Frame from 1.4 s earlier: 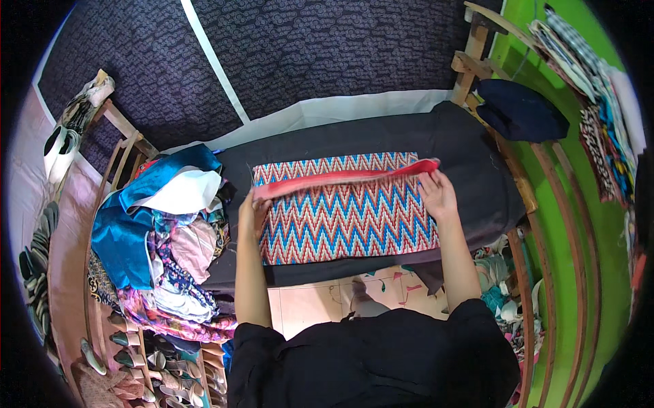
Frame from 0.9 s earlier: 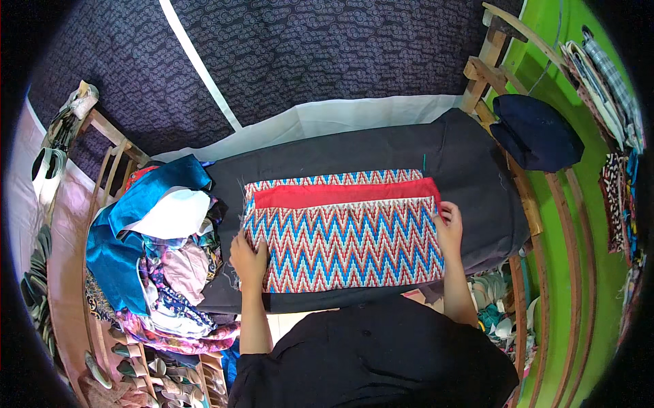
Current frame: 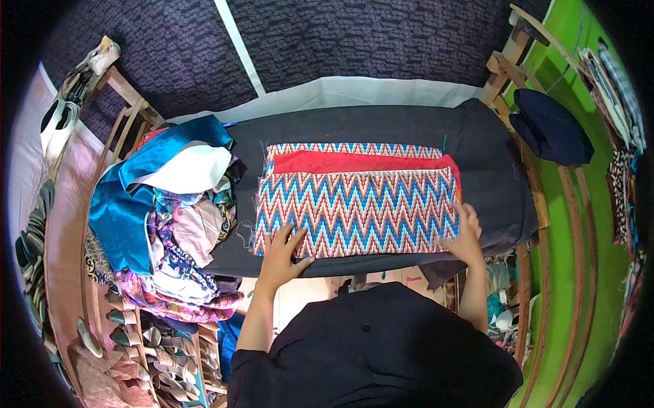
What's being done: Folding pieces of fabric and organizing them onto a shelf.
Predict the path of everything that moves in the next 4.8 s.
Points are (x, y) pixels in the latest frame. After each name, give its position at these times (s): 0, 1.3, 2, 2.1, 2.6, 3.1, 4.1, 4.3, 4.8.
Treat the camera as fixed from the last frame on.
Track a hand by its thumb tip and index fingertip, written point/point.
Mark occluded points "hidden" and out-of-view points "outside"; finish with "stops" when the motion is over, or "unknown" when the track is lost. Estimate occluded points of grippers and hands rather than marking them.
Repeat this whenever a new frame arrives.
zigzag patterned fabric: (357, 202) (363, 220) (358, 213) (344, 210) (334, 213) (333, 213) (357, 212) (341, 215) (325, 218)
left hand: (308, 255)/(297, 226) (316, 244)/(314, 225) (378, 225)/(375, 203) (362, 212)/(363, 195) (352, 211)/(342, 187) (391, 259)/(388, 223) (377, 234)/(393, 212) (308, 239)/(329, 215) (284, 266)/(292, 255)
right hand: (447, 238)/(458, 209) (458, 254)/(458, 246) (442, 223)/(439, 218) (400, 228)/(397, 214) (358, 267)/(353, 244) (407, 206)/(415, 197) (423, 136)/(425, 136) (369, 126)/(372, 115) (347, 165)/(345, 153)

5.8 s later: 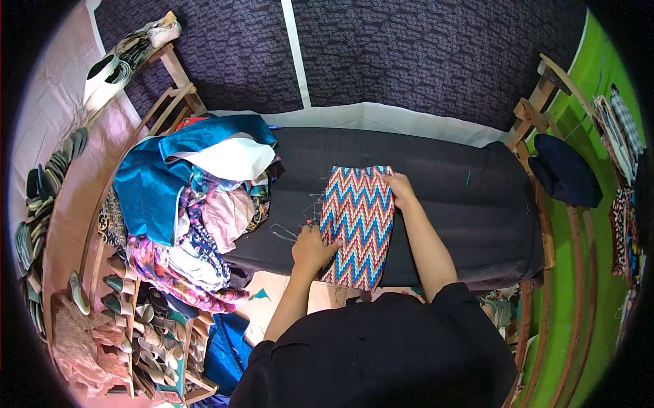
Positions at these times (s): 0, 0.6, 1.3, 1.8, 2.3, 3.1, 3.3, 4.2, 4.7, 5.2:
zigzag patterned fabric: (357, 226) (386, 217) (435, 254) (468, 235) (453, 72) (523, 132) (529, 109) (521, 109) stops
left hand: (339, 243)/(317, 234) (356, 248)/(356, 230) (380, 260)/(408, 256) (421, 223)/(442, 206) (421, 105)/(429, 91) (491, 88)/(495, 84) (493, 74)/(498, 73) (477, 104)/(479, 95) (371, 156)/(373, 153) (278, 252)/(277, 247)
right hand: (380, 176)/(377, 172) (425, 161)/(418, 150) (506, 221)/(505, 203) (553, 220)/(551, 206) (505, 42)/(497, 35) (574, 142)/(581, 139) (578, 135)/(585, 132) (508, 114)/(515, 108) (419, 175)/(417, 164) (331, 218)/(328, 210)

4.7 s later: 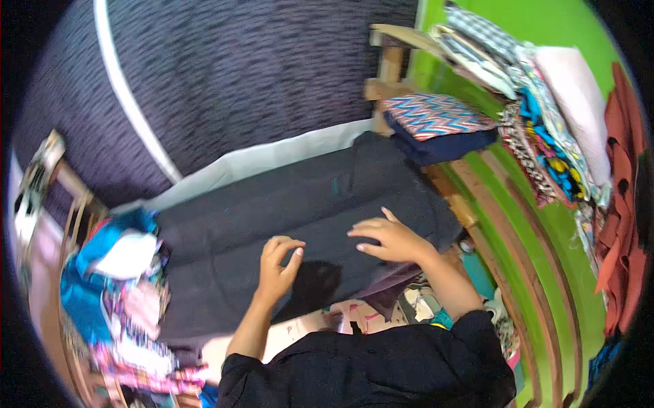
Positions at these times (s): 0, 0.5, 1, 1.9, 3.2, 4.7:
shiny blue satin fabric: (90, 267) (90, 267) (90, 267) (109, 293) (298, 337) (309, 269)
left hand: (301, 253)/(302, 247) (258, 383)/(254, 379) (180, 386)/(168, 380) (127, 360)/(120, 352) (253, 404)/(255, 398) (195, 317)/(201, 307)
right hand: (363, 250)/(355, 235) (291, 334)/(283, 325) (207, 352)/(201, 346) (145, 357)/(128, 328) (436, 364)/(438, 358) (425, 189)/(418, 181)

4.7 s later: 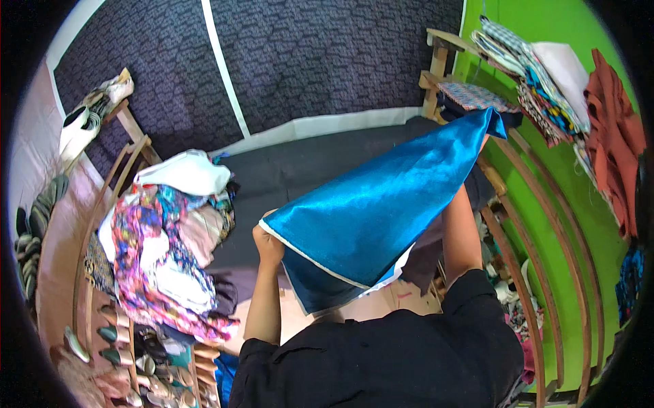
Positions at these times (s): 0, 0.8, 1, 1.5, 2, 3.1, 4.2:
shiny blue satin fabric: (373, 209) (323, 185) (325, 179) (330, 181) (332, 185) (340, 195) (341, 187)
left hand: (279, 218)/(283, 214) (275, 193)/(264, 190) (271, 221)/(261, 214) (279, 261)/(269, 258) (291, 271)/(275, 275) (289, 268)/(299, 264) (281, 200)/(280, 207)
right hand: (471, 128)/(466, 125) (365, 182)/(377, 167) (384, 202)/(400, 188) (399, 219)/(407, 218) (413, 218)/(416, 221) (430, 209)/(431, 213) (396, 184)/(407, 176)

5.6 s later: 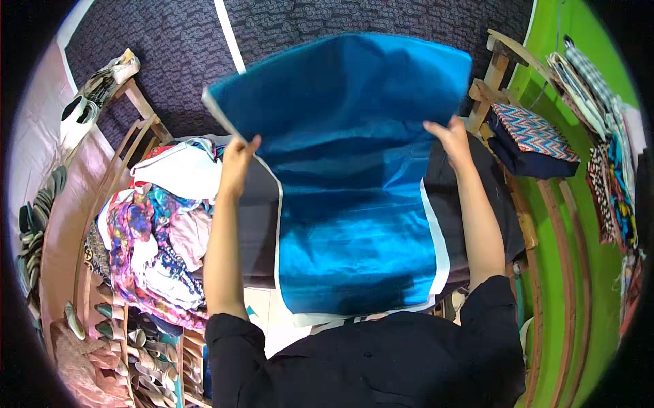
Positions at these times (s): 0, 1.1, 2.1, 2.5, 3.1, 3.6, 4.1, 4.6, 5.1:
shiny blue satin fabric: (353, 178) (361, 272) (346, 262) (344, 210) (353, 227) (351, 227) (344, 227) (341, 244) (344, 274)
left hand: (262, 137)/(261, 138) (303, 296)/(279, 275) (267, 238)/(265, 227) (266, 210)/(251, 193) (349, 242)/(346, 220) (322, 283)/(326, 255) (303, 286)/(311, 279) (285, 287)/(281, 282) (277, 260)/(270, 252)
right hand: (428, 124)/(428, 115) (436, 279)/(444, 262) (424, 251)/(441, 226) (421, 218)/(446, 190) (363, 235)/(368, 210) (423, 241)/(432, 221) (397, 296)/(389, 275) (402, 287)/(409, 279) (425, 262)/(432, 249)

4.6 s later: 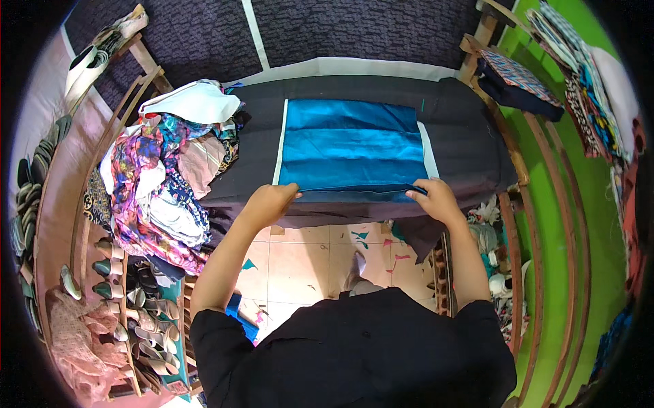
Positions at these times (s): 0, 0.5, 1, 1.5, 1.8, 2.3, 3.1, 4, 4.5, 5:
shiny blue satin fabric: (353, 151) (359, 170) (355, 164) (357, 166) (355, 166) (364, 92) (361, 167) (359, 161) (362, 158) (368, 145)
left hand: (298, 197)/(295, 192) (296, 157)/(288, 154) (297, 141)/(294, 136) (345, 146)/(334, 128) (340, 145)/(325, 128) (303, 102)/(317, 88) (321, 214)/(336, 197) (315, 204)/(325, 183) (308, 190)/(318, 179) (332, 186)/(332, 177)
right hand: (411, 195)/(416, 189) (432, 161)/(436, 153) (399, 133)/(401, 122) (353, 148)/(355, 127) (383, 147)/(389, 125) (431, 100)/(425, 92) (388, 214)/(407, 202) (360, 189)/(344, 195) (372, 176)/(358, 180) (375, 176)/(365, 173)

